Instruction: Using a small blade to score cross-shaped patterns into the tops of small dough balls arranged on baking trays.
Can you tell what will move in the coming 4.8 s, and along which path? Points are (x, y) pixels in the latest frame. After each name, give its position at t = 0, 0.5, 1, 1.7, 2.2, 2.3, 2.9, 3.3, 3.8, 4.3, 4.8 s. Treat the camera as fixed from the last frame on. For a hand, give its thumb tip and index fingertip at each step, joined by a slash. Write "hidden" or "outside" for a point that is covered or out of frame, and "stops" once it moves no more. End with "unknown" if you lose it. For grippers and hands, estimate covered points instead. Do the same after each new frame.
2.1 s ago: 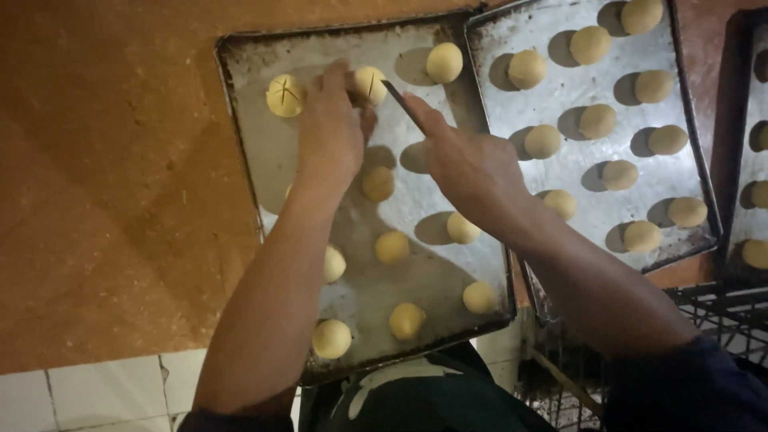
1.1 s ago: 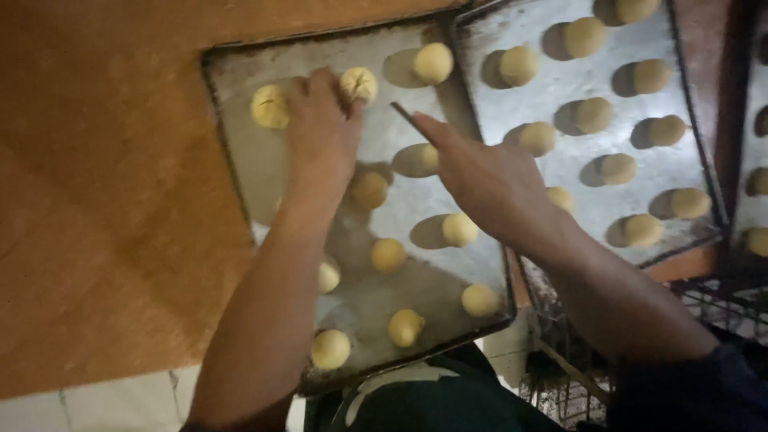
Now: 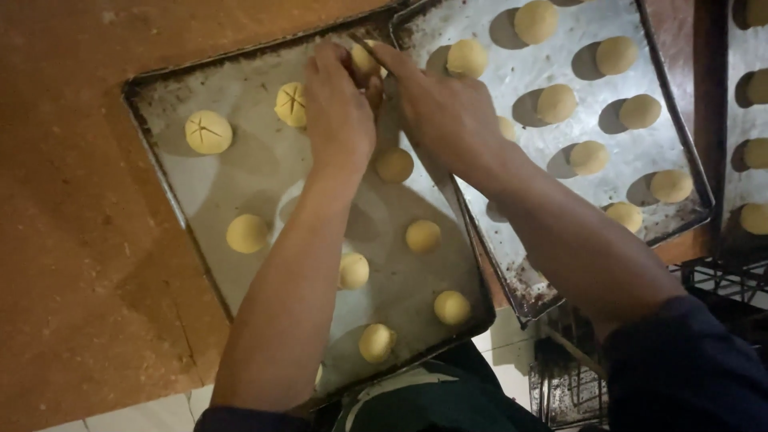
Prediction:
small scoring blade: (370, 50) (378, 51) (364, 149) (246, 252) (229, 234) (261, 241) (296, 232) (315, 218) (336, 215) (348, 217) (368, 210)
left hand: (367, 80)/(347, 62) (362, 79)/(346, 48) (319, 149)/(299, 107) (231, 240)/(209, 224) (232, 236)/(208, 226) (231, 236)/(208, 220) (236, 227)/(209, 216) (323, 232)/(293, 214) (321, 216)/(296, 188) (314, 208)/(297, 188) (326, 209)/(301, 189)
right hand: (415, 94)/(386, 45) (423, 93)/(398, 49) (403, 212)/(373, 146) (314, 297)/(257, 247) (299, 272)/(244, 235) (326, 282)/(272, 242) (353, 273)/(305, 236) (367, 261)/(325, 218) (385, 261)/(346, 219) (402, 263)/(363, 220) (417, 259)/(376, 214)

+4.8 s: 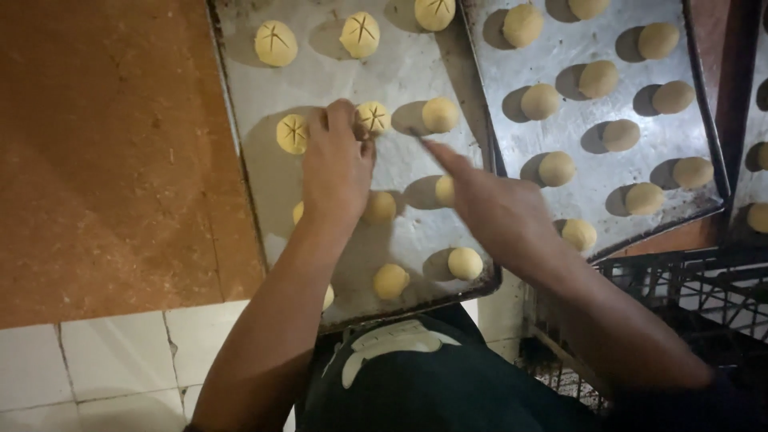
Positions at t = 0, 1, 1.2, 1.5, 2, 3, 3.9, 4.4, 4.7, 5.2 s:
small scoring blade: (418, 137) (455, 94) (465, 106) (474, 108) (486, 143) (316, 241) (315, 239) (371, 220) (410, 248) (400, 229)
left hand: (370, 140)/(352, 114) (437, 126)/(424, 98) (435, 119)/(429, 94) (440, 123)/(427, 89) (415, 163)/(397, 130) (295, 231)/(280, 209) (300, 226)/(277, 213) (378, 232)/(352, 218) (371, 224)/(360, 197) (380, 218)/(362, 199)
right hand: (457, 191)/(425, 141) (487, 150)/(470, 101) (495, 165)/(474, 119) (498, 151)/(485, 111) (506, 189)/(492, 140) (355, 283)/(326, 239) (361, 261)/(320, 230) (421, 267)/(388, 224) (449, 291)/(417, 246) (442, 287)/(412, 235)

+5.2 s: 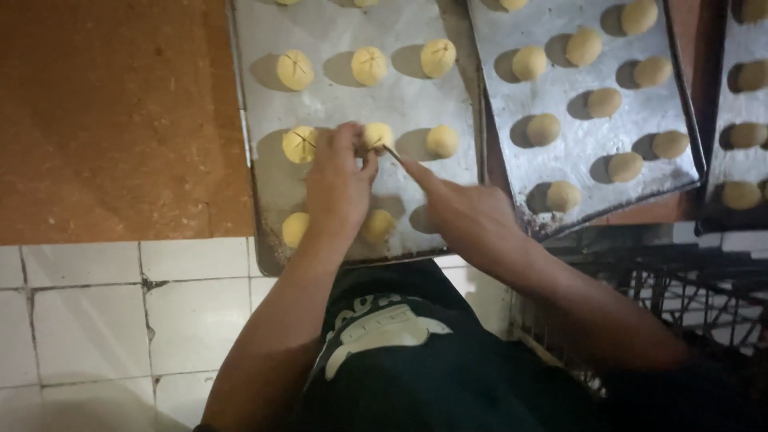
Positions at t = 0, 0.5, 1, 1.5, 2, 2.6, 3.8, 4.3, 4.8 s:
small scoring blade: (394, 155) (376, 125) (464, 141) (485, 148) (484, 144) (473, 155) (285, 226) (300, 231) (376, 245)
left hand: (374, 153)/(358, 131) (372, 151)/(358, 132) (446, 163)/(423, 137) (442, 145)/(438, 112) (441, 134)/(439, 105) (434, 156)/(422, 134) (307, 246)/(275, 221) (308, 242)/(274, 219) (307, 242)/(279, 229)
right hand: (431, 214)/(405, 164) (422, 167)/(392, 134) (489, 186)/(471, 143) (514, 194)/(497, 153) (522, 191)/(498, 151) (507, 192)/(486, 149) (332, 278)/(295, 232) (344, 268)/(308, 234) (394, 297)/(362, 254)

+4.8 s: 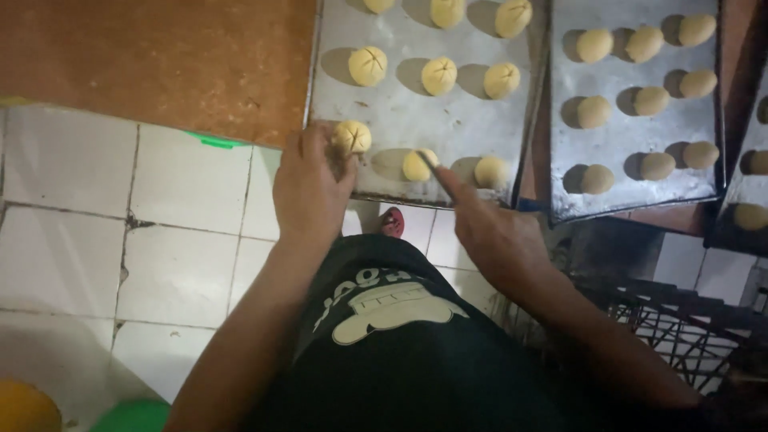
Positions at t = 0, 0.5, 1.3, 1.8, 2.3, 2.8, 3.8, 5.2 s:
small scoring blade: (432, 168) (428, 154) (450, 167) (453, 152) (515, 176) (518, 168) (550, 191) (581, 286)
left hand: (356, 160)/(333, 137) (420, 184)/(403, 161) (427, 177)/(412, 153) (433, 176)/(419, 152) (463, 188)/(460, 158) (501, 193)/(488, 172) (505, 182)/(509, 161) unknown
right hand: (440, 223)/(413, 177) (454, 208)/(438, 160) (479, 202)/(463, 170) (473, 199)/(456, 158) (505, 219)/(479, 183) (533, 212)/(527, 175) (551, 214)/(535, 182) (598, 299)/(574, 286)

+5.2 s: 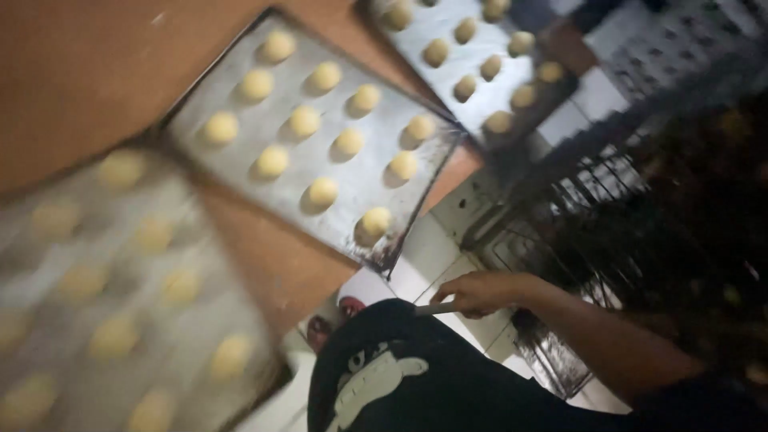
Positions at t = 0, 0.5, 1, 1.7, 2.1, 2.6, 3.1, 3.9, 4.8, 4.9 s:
small scoring blade: (434, 308) (477, 280) (516, 221) (534, 215) (534, 224) (539, 240) (488, 164) (275, 25) (259, 23) (267, 25)
right hand: (450, 310)/(433, 310) (486, 280)/(479, 279) (526, 217)/(512, 217) (545, 218)/(532, 216) (543, 224)/(532, 226) (546, 246)/(539, 254) (496, 188)/(485, 193) (321, 34)/(281, 18) (312, 38)/(272, 17) (320, 40)/(279, 22)

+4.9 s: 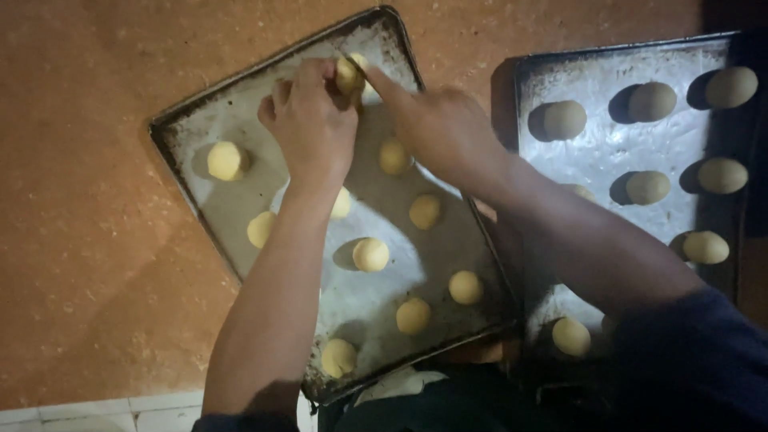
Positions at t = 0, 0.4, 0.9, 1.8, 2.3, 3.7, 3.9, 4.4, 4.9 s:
small scoring blade: (355, 65) (365, 71) (369, 104) (293, 122) (319, 129) (243, 172) (210, 156) (218, 151) (254, 197)
left hand: (345, 87)/(332, 71) (352, 94)/(329, 71) (330, 117)/(286, 73) (284, 141)/(271, 113) (286, 140)/(275, 106) (206, 186)/(195, 155) (218, 175)/(193, 164) (221, 169)/(189, 154) (235, 214)/(212, 199)
right hand: (417, 119)/(373, 71) (427, 119)/(381, 70) (434, 151)/(380, 104) (365, 154)/(311, 129) (392, 160)/(334, 130) (316, 204)/(256, 171) (295, 183)/(225, 155) (292, 177)/(236, 152) (317, 234)/(275, 196)

